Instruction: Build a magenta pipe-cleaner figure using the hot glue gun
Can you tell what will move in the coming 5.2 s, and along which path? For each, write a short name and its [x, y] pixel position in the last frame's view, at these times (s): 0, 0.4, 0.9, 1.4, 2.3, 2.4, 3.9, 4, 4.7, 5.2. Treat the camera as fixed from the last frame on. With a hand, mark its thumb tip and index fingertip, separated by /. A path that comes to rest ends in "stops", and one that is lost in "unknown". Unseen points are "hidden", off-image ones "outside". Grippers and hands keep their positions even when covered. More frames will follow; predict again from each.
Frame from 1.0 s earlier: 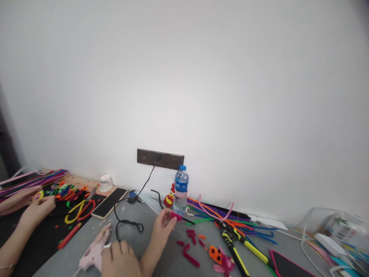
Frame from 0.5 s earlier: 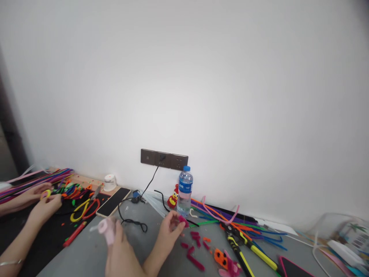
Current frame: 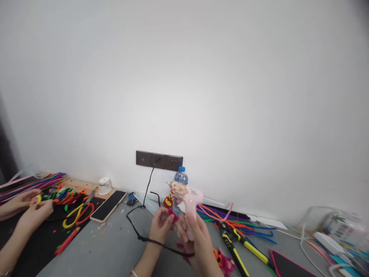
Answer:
pink hot glue gun: [189, 201] [206, 219] [198, 222] [194, 227] [194, 227] [194, 228] [197, 226] [196, 227] [128, 242] [83, 252]
left hand: [169, 208]/[170, 210] [178, 219]/[171, 217] [176, 218]/[173, 213] [175, 216]/[173, 211] [174, 218]/[174, 213] [174, 218]/[174, 213] [171, 214]/[170, 210] [171, 214]/[169, 210] [172, 216]/[173, 214] [178, 221]/[177, 218]
right hand: [189, 212]/[185, 226] [203, 225]/[194, 226] [195, 233]/[186, 231] [191, 237]/[182, 236] [190, 236]/[186, 243] [190, 236]/[188, 245] [191, 233]/[194, 246] [189, 234]/[194, 247] unknown

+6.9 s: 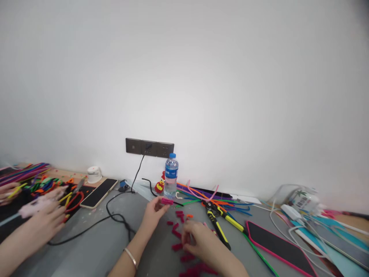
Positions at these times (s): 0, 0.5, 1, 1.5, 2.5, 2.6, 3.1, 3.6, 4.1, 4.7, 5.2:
short magenta pipe-cleaner piece: [187, 252] [182, 217] [173, 196] [171, 200] [173, 205] [173, 205] hidden hidden hidden hidden hidden
left hand: [171, 205]/[169, 202] [171, 206]/[170, 204] [173, 207]/[171, 203] [173, 208]/[172, 206] [175, 211]/[174, 210] [176, 212]/[174, 210] [175, 209]/[173, 214] [173, 204]/[173, 213] [173, 205]/[173, 214] [172, 204]/[172, 213] [171, 202]/[170, 212]
right hand: [190, 251]/[182, 249] [184, 214]/[182, 216] [174, 196]/[176, 201] [172, 199]/[174, 204] [173, 202]/[175, 206] [174, 203]/[175, 206] [175, 203]/[175, 204] [175, 205]/[175, 204] [175, 207]/[175, 206] [176, 203]/[174, 203] [175, 206]/[172, 202]

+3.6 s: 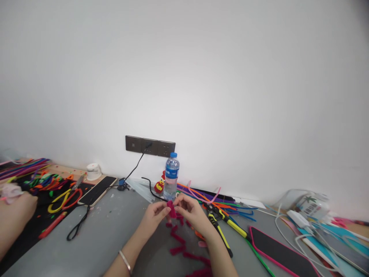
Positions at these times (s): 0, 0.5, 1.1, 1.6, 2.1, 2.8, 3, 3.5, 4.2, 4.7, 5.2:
left hand: [172, 207]/[172, 215] [172, 208]/[172, 217] [171, 206]/[171, 215] [170, 204]/[169, 213] [169, 206]/[167, 215] [167, 206]/[164, 218] [167, 206]/[164, 218] [166, 207]/[164, 218] [170, 206]/[168, 217] [169, 207]/[168, 212] [173, 210]/[168, 208]
right hand: [174, 207]/[174, 206] [175, 209]/[174, 208] [175, 206]/[173, 205] [174, 209]/[171, 204] [172, 210]/[171, 205] [169, 212]/[168, 206] [168, 212]/[168, 206] [168, 212]/[169, 206] [172, 212]/[172, 206] [169, 211]/[167, 205] [171, 209]/[171, 200]

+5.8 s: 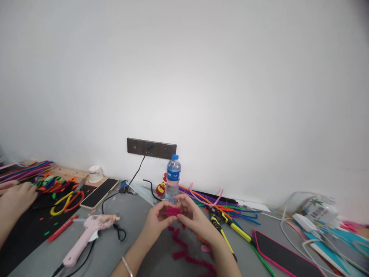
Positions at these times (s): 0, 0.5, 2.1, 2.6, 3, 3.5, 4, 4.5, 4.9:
pink hot glue gun: [90, 229] [90, 229] [129, 219] [161, 226] [173, 207] [198, 208] [185, 216] stops
magenta pipe-cleaner figure: [173, 212] [174, 212] hidden hidden hidden [160, 198] stops
right hand: [176, 216]/[175, 199] [177, 215]/[175, 199] [122, 256]/[130, 228] [139, 259]/[136, 232] [155, 229]/[151, 226] [189, 218]/[187, 210] [181, 222]/[173, 222] stops

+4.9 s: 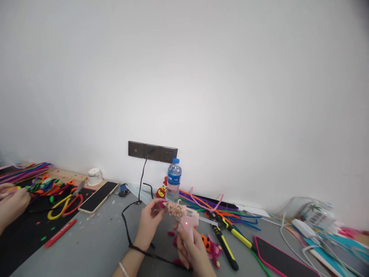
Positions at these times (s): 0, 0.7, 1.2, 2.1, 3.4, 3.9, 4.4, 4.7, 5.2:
pink hot glue gun: [186, 220] [186, 220] [187, 220] [189, 218] [129, 213] [87, 240] [89, 243] stops
magenta pipe-cleaner figure: [161, 203] [162, 203] [162, 203] [161, 203] [173, 215] [172, 212] stops
short magenta pipe-cleaner piece: [193, 270] [193, 270] [193, 270] [193, 270] [193, 270] [193, 270] [191, 242] [190, 229] [189, 213]
left hand: [167, 208]/[166, 202] [166, 207]/[165, 203] [165, 207]/[163, 203] [165, 206]/[162, 202] [174, 217]/[171, 213] stops
right hand: [182, 226]/[175, 230] [182, 226]/[176, 233] [181, 225]/[177, 236] [183, 223]/[181, 234] [123, 234]/[127, 219] [98, 249]/[92, 235] outside/[152, 268] [202, 267]/[192, 264] [192, 218]/[191, 217]

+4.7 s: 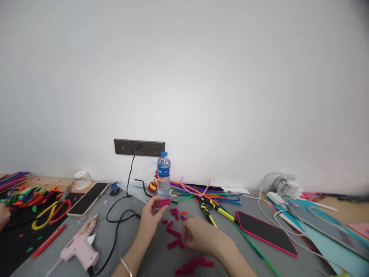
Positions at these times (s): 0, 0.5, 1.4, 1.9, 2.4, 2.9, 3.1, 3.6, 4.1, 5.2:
short magenta pipe-cleaner piece: [181, 216] [179, 201] [172, 193] [167, 196] [167, 197] hidden hidden hidden hidden hidden
right hand: [193, 245]/[185, 245] [182, 205]/[181, 205] [171, 193]/[174, 198] [167, 196]/[170, 200] [167, 197]/[170, 201] [167, 198]/[170, 202] [167, 197]/[170, 202] [168, 196]/[171, 202] [167, 200]/[170, 204] [167, 199]/[170, 204]

